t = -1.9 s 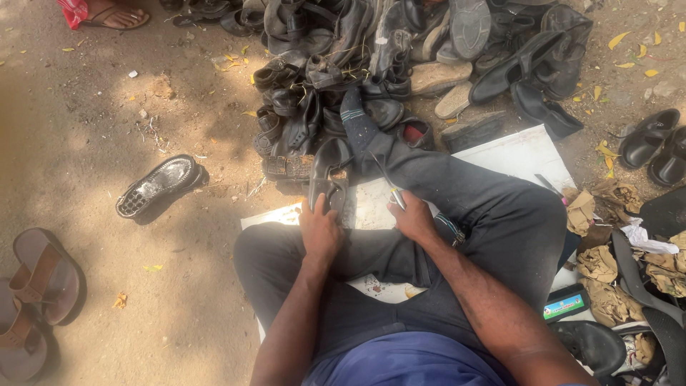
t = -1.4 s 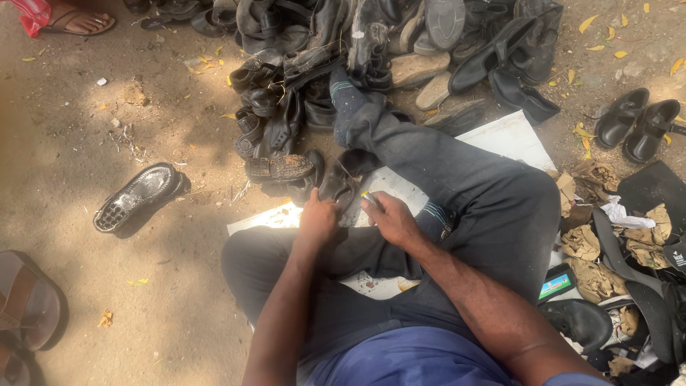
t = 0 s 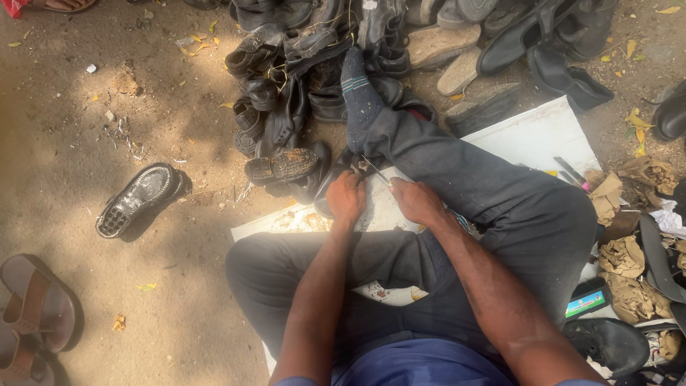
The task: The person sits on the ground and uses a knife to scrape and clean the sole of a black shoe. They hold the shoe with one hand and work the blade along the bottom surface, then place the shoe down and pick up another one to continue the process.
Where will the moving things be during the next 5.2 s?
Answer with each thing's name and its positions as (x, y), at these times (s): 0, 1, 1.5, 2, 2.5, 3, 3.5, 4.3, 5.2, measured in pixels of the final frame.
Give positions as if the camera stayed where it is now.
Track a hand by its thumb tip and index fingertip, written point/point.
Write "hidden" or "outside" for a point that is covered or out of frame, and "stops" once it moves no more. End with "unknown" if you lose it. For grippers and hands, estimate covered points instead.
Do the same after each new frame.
knife with yellow and silver handle: (383, 177) (383, 186) (372, 179) (370, 188) (362, 215) (378, 218) (383, 193) (392, 225) (397, 237)
black shoe sole with white stitching: (343, 178) (343, 174) (343, 178) (343, 177) (341, 177) (356, 187) (368, 187) (373, 198) (382, 195)
black leather shoe upper: (347, 169) (346, 167) (345, 169) (347, 166) (345, 166) (354, 177) (368, 179) (371, 187) (380, 185)
left hand: (365, 180)/(360, 180) (361, 174)/(356, 174) (361, 175)/(356, 176) (359, 174)/(353, 176) (351, 171)/(343, 182) (370, 191)/(362, 197) (379, 193)/(378, 190) (371, 193)/(374, 188) (376, 193)/(383, 190)
right hand: (392, 188)/(395, 187) (387, 198)/(397, 198) (376, 182)/(377, 198) (372, 194)/(368, 203) (370, 224)/(365, 234) (379, 220)/(378, 235) (391, 201)/(393, 217) (399, 235)/(401, 239) (396, 242)/(400, 247)

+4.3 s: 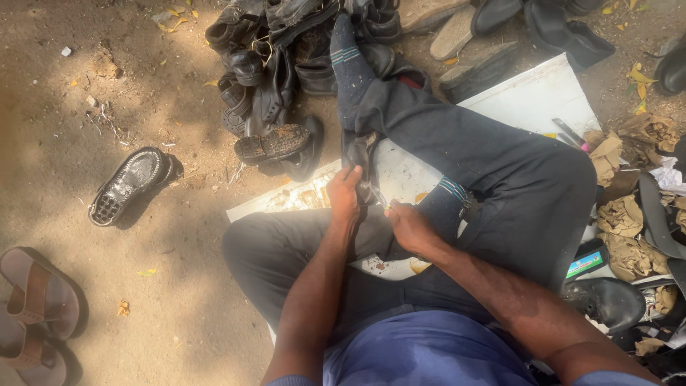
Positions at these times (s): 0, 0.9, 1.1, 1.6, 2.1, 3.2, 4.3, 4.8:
knife with yellow and silver handle: (382, 200) (387, 212) (385, 200) (381, 205) (382, 214) (409, 179) (378, 169) (371, 160)
black shoe sole with white stitching: (361, 174) (370, 171) (373, 172) (374, 172) (380, 174) (349, 154) (330, 179) (323, 181)
black leather shoe upper: (358, 163) (367, 160) (370, 162) (370, 164) (381, 168) (360, 145) (344, 136) (332, 139)
left hand: (358, 169)/(361, 164) (364, 169)/(370, 165) (366, 172)/(374, 166) (356, 168)/(364, 157) (369, 203)/(371, 195) (388, 154)/(384, 149) (340, 139)/(342, 153) (355, 157)/(350, 150)
right hand: (389, 210)/(392, 213) (386, 217)/(391, 222) (387, 208)/(390, 216) (382, 209)/(380, 221) (381, 221)/(382, 234) (415, 185)/(420, 189) (384, 181)/(389, 178) (374, 167)/(379, 168)

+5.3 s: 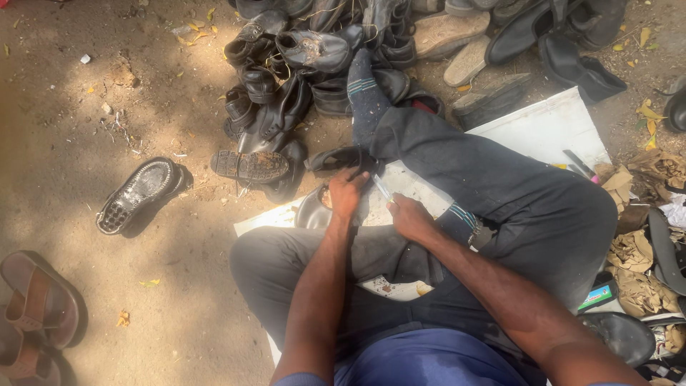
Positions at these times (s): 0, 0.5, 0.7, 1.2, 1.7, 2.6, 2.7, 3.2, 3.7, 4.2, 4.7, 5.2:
knife with yellow and silver handle: (383, 189) (371, 189) (372, 213) (363, 223) (385, 190) (361, 223) (355, 252) (408, 221) (397, 205) (394, 217) (382, 236) (364, 180)
black shoe sole with white stitching: (332, 197) (334, 197) (337, 196) (337, 195) (351, 185) (352, 189) (354, 189) (365, 192) (383, 190) (386, 185) (386, 197) (375, 189)
black leather shoe upper: (338, 164) (336, 164) (334, 162) (331, 162) (354, 162) (341, 155) (339, 153) (350, 158) (350, 159) (349, 153) (345, 161) (334, 158)
left hand: (366, 175)/(364, 168) (360, 172)/(360, 166) (351, 168)/(350, 162) (344, 167)/(346, 164) (369, 181)/(360, 174) (359, 170)/(355, 169) (354, 163)/(355, 162) (371, 185)/(366, 182) (387, 175)/(384, 180) (385, 170)/(387, 178) (348, 165)/(357, 166) (354, 179)/(346, 184)
right hand: (389, 204)/(394, 205) (372, 197)/(377, 199) (372, 218)/(376, 215) (368, 235)/(372, 233) (389, 200)/(392, 197) (364, 229)/(365, 229) (361, 263)/(364, 263) (413, 236)/(419, 244) (400, 211)/(406, 225) (393, 231)/(391, 241) (381, 254)/(383, 264) (367, 185)/(366, 170)

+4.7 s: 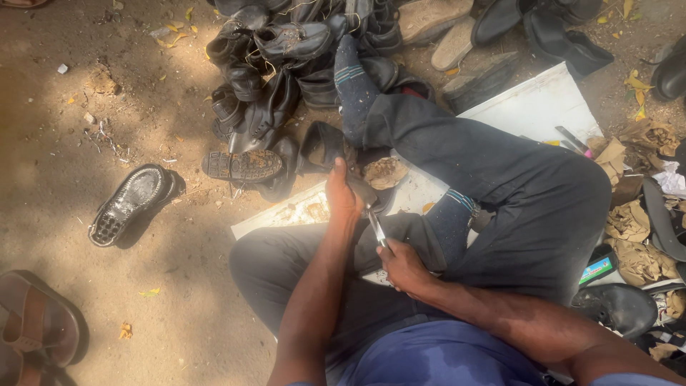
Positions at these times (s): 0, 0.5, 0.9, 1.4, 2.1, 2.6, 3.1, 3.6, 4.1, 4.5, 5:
knife with yellow and silver handle: (377, 229) (355, 174) (363, 201) (368, 202) (376, 204) (396, 192) (385, 181) (390, 194) (387, 197) (396, 189) (399, 189)
black shoe sole with white stitching: (378, 190) (368, 182) (363, 187) (367, 193) (362, 200) (366, 187) (363, 185) (364, 187) (351, 180) (414, 172) (414, 172)
black leather shoe upper: (333, 157) (323, 154) (325, 158) (348, 183) (353, 177) (337, 154) (361, 158) (360, 159) (339, 154) (286, 143) hidden
left hand: (338, 160)/(347, 161) (345, 174)/(337, 179) (337, 188)/(330, 181) (353, 218)/(348, 213) (365, 185)/(329, 163) (344, 175)/(331, 173) (383, 198)/(348, 170) (383, 204)/(348, 171) (330, 185)/(331, 176) (342, 165)/(334, 155) (398, 168)/(391, 171)
right hand: (378, 248)/(380, 258) (358, 179)/(357, 163) (370, 207)/(365, 198) (374, 216)/(375, 216) (386, 211)/(380, 198) (406, 205)/(407, 200) (399, 191)/(389, 184) (401, 201)/(395, 193) (404, 211)/(400, 206) (418, 211)/(413, 203) (414, 209)/(409, 202)

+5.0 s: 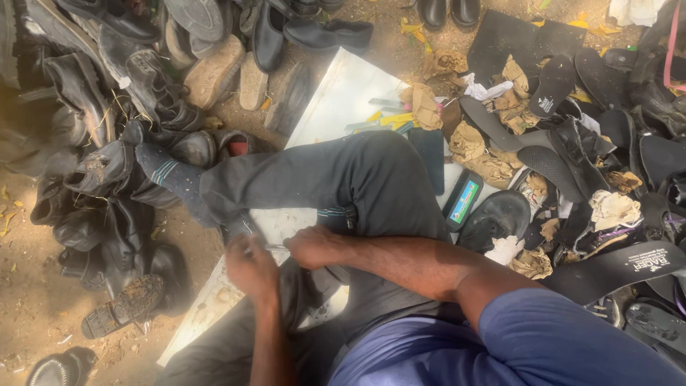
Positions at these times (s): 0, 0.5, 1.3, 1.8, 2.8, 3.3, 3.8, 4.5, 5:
knife with yellow and silver handle: (278, 247) (505, 16) (580, 11) (486, 49) (183, 170) (204, 180) (247, 187) (305, 96) (275, 112)
black shoe sole with white stitching: (247, 237) (244, 242) (240, 250) (243, 241) (245, 267) stops
black tablet case with round hole: (520, 51) (520, 51) (512, 39) (443, 80) (224, 208) (218, 244) (239, 243) (289, 343) hidden
left hand: (254, 237)/(253, 240) (247, 257)/(234, 259) (247, 255)/(237, 260) (248, 218)/(227, 213) (217, 228)/(211, 215) (216, 253)/(209, 241) (247, 253)/(233, 244) (263, 321)/(263, 295) (103, 153)/(74, 143)
right hand: (300, 255)/(294, 250) (492, 19)/(495, 24) (523, 23)/(548, 27) unknown

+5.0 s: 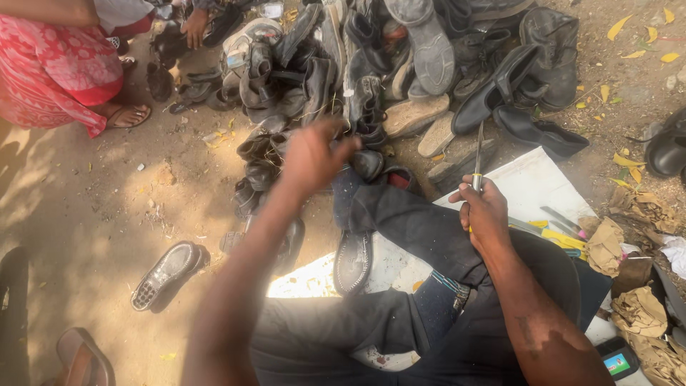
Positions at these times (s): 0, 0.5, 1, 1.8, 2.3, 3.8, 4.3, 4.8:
knife with yellow and silver handle: (477, 177) (427, 209) (398, 263) (426, 220) (411, 217) (384, 258) (351, 256) (356, 261)
black shoe sole with white stitching: (353, 261) (359, 250) (369, 262) (381, 331) (149, 252) (142, 240) stops
small black shoe with muddy treaded sole: (234, 242) (234, 242) (234, 242) (234, 242) (234, 242) (341, 248) stops
left hand: (349, 143)/(335, 127) (365, 285)/(343, 262) (353, 268)/(342, 268) (345, 330)/(353, 333) (210, 270)/(196, 273) (341, 256)/(337, 252) (337, 264)/(335, 258) (333, 257)/(335, 254)
right hand: (463, 190)/(463, 183) (418, 226)/(419, 221) (396, 275)/(402, 264) (416, 234)/(419, 222) (406, 233)/(409, 220) (389, 272)/(392, 258) (366, 269)/(369, 262) (372, 282)/(375, 272)

